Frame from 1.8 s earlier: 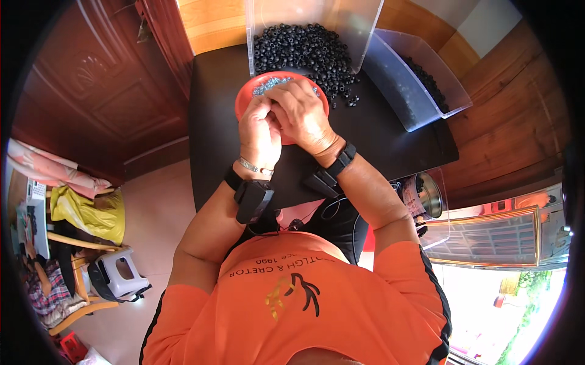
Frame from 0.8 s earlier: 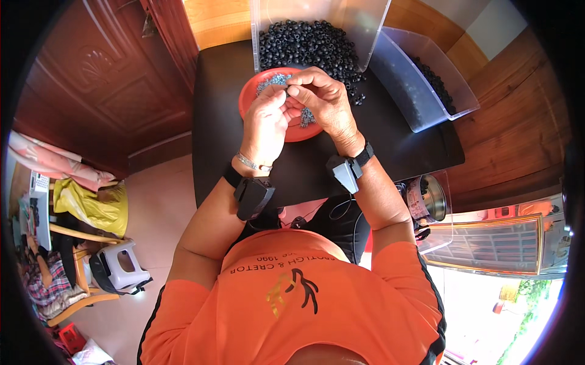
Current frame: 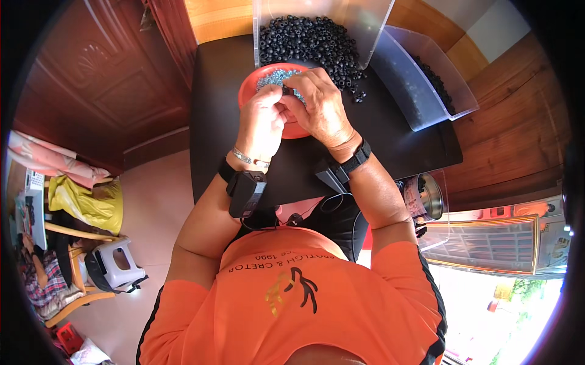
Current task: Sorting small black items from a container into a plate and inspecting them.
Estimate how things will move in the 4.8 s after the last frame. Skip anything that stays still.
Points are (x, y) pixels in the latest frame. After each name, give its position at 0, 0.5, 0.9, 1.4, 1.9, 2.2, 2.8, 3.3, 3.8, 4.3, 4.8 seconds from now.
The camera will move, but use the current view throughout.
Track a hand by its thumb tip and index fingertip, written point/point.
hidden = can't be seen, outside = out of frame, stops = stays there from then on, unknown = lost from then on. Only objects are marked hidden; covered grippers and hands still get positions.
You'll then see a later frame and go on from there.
small black plastic bead: hidden hidden hidden hidden (300, 93) (300, 94) (299, 96) (281, 85) (266, 83) (267, 83) (276, 86)
left hand: (276, 87)/(281, 90) (263, 85)/(276, 83) (265, 86)/(274, 87) (271, 87)/(279, 89) (290, 95)/(302, 94) (290, 95)/(297, 97) (288, 95)/(297, 98) (273, 84)/(281, 87) (256, 81)/(266, 82) (258, 81)/(268, 83) unknown
right hand: (287, 100)/(290, 85) (370, 42)/(378, 40) (387, 59)/(386, 54) (351, 85)/(352, 82) (306, 100)/(304, 89) (304, 104)/(303, 87) (303, 104)/(299, 90) (305, 96)/(301, 86) (304, 110)/(303, 104) (307, 93)/(307, 87) (302, 113)/(299, 106)

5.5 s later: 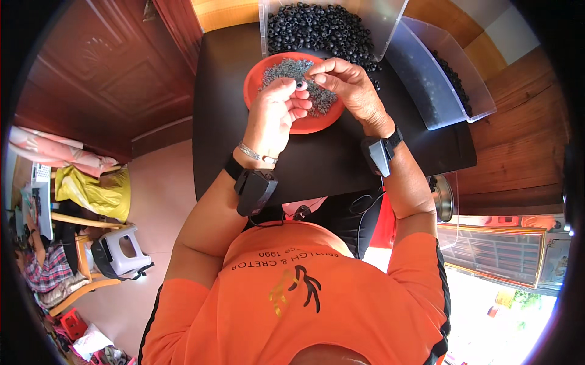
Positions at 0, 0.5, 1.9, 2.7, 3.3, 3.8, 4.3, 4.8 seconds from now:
small black plastic bead: (299, 83) (301, 85) (299, 88) (305, 84) (305, 85) (299, 83) (296, 84) (403, 32)
left hand: (289, 82)/(299, 86) (291, 84)/(300, 86) (290, 85)/(300, 89) (290, 82)/(304, 82) (289, 82)/(308, 84) (284, 80)/(300, 78) (283, 78)/(300, 75) (273, 75)/(289, 76)
right hand: (317, 78)/(311, 74) (307, 91)/(303, 79) (363, 66)/(359, 64) (318, 76)/(306, 70) (314, 80)/(303, 73) (295, 99)/(293, 75) (296, 93)/(294, 78) (399, 37)/(408, 29)

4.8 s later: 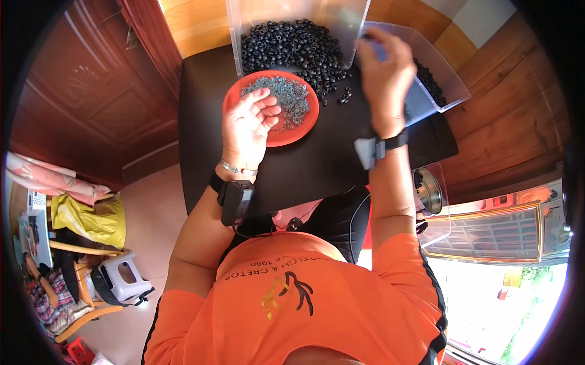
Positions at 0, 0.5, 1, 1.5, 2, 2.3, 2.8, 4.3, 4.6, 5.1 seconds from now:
small black plastic bead: hidden hidden hidden (281, 95) (279, 99) (279, 98) (280, 98) (272, 100) (263, 99) (268, 97)
left hand: (249, 94)/(264, 93) (250, 94)/(263, 96) (255, 95)/(267, 98) (264, 98)/(280, 102) (267, 100)/(278, 99) (269, 99)/(278, 99) (270, 99)/(281, 98) (262, 98)/(272, 100) (254, 97)/(264, 96) (258, 95)/(269, 99)
right hand: (363, 42)/(371, 33) (330, 62)/(331, 60) (325, 75)/(326, 73) (287, 96)/(280, 82) (283, 109)/(276, 89) (283, 107)/(278, 91) (283, 108)/(279, 94) (275, 93)/(271, 91) (267, 107)/(268, 94) (322, 69)/(322, 67)

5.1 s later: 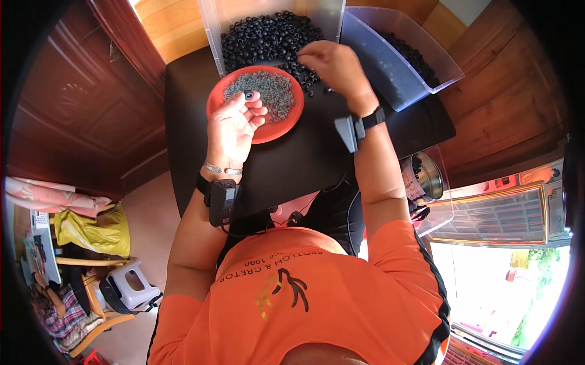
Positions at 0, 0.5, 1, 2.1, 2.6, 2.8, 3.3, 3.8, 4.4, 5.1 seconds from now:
small black plastic bead: (249, 95) (255, 96) (261, 98) (258, 96) (252, 95) (252, 94) (254, 93) (254, 94) hidden hidden
small black plastic insert: hidden hidden (285, 71) (258, 87) (251, 90) (252, 90) (259, 90) hidden hidden hidden
right hand: (302, 60)/(302, 58) (333, 73)/(338, 72) (288, 66)/(282, 69) (262, 82)/(258, 85) (256, 105)/(255, 86) (255, 107)/(254, 85) (257, 106)/(256, 83) (255, 103)/(260, 88) (292, 57)/(296, 46) (335, 86)/(335, 73)

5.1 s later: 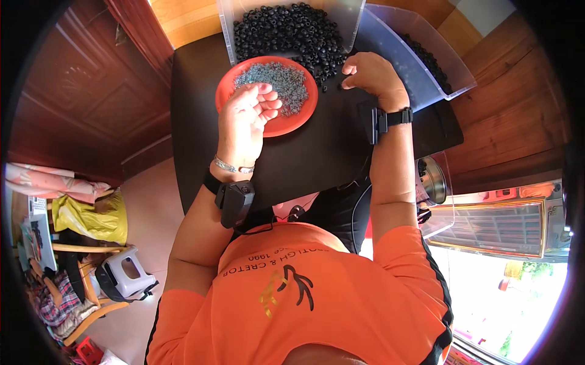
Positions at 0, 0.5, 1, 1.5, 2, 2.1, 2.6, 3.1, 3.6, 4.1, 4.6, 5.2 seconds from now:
small black plastic bead: hidden (304, 68) (282, 91) (283, 94) (289, 96) (288, 97) (283, 94) (247, 78) stops
left hand: (250, 87)/(263, 88) (260, 87)/(275, 89) (270, 90)/(281, 94) (275, 92)/(284, 94) (280, 95)/(289, 97) (279, 95)/(288, 96) (275, 93)/(285, 97) (237, 77)/(248, 80) stops
right hand: (349, 82)/(350, 69) (309, 77)/(306, 68) (285, 100)/(280, 86) (289, 96)/(283, 87) (294, 100)/(289, 90) (293, 100)/(289, 91) (290, 99)/(286, 90) (297, 84)/(294, 79) (283, 100)/(283, 94) (292, 90)/(289, 86) (282, 98)/(278, 92) (280, 85)/(276, 82)

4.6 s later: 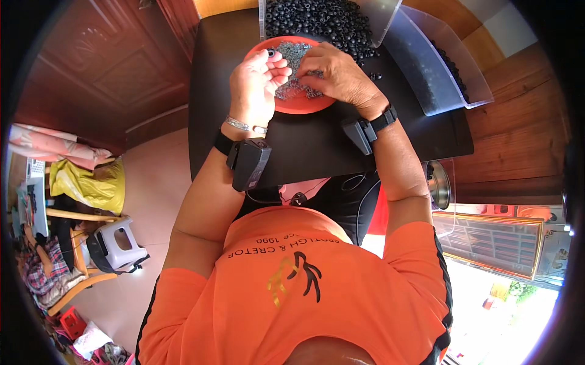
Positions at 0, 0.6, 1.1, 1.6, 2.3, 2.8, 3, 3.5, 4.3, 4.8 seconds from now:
small black plastic bead: (271, 53) (274, 53) (300, 64) (296, 62) (298, 59) (276, 53) (279, 54) (292, 57) (304, 65) (307, 67)
left hand: (262, 51)/(276, 55) (266, 52)/(279, 57) (289, 61)/(300, 64) (286, 60)/(299, 63) (288, 59)/(299, 60) (267, 52)/(279, 55) (270, 53)/(282, 56) (281, 56)/(292, 59) (292, 64)/(302, 67) (296, 65)/(306, 70)
right hand: (308, 79)/(305, 74) (308, 66)/(305, 63) (305, 56)/(300, 53) (300, 66)/(296, 57) (314, 58)/(307, 48) (311, 76)/(307, 70) (308, 71)/(302, 64) (310, 61)/(302, 55) (319, 59)/(313, 52) (322, 59)/(319, 52)

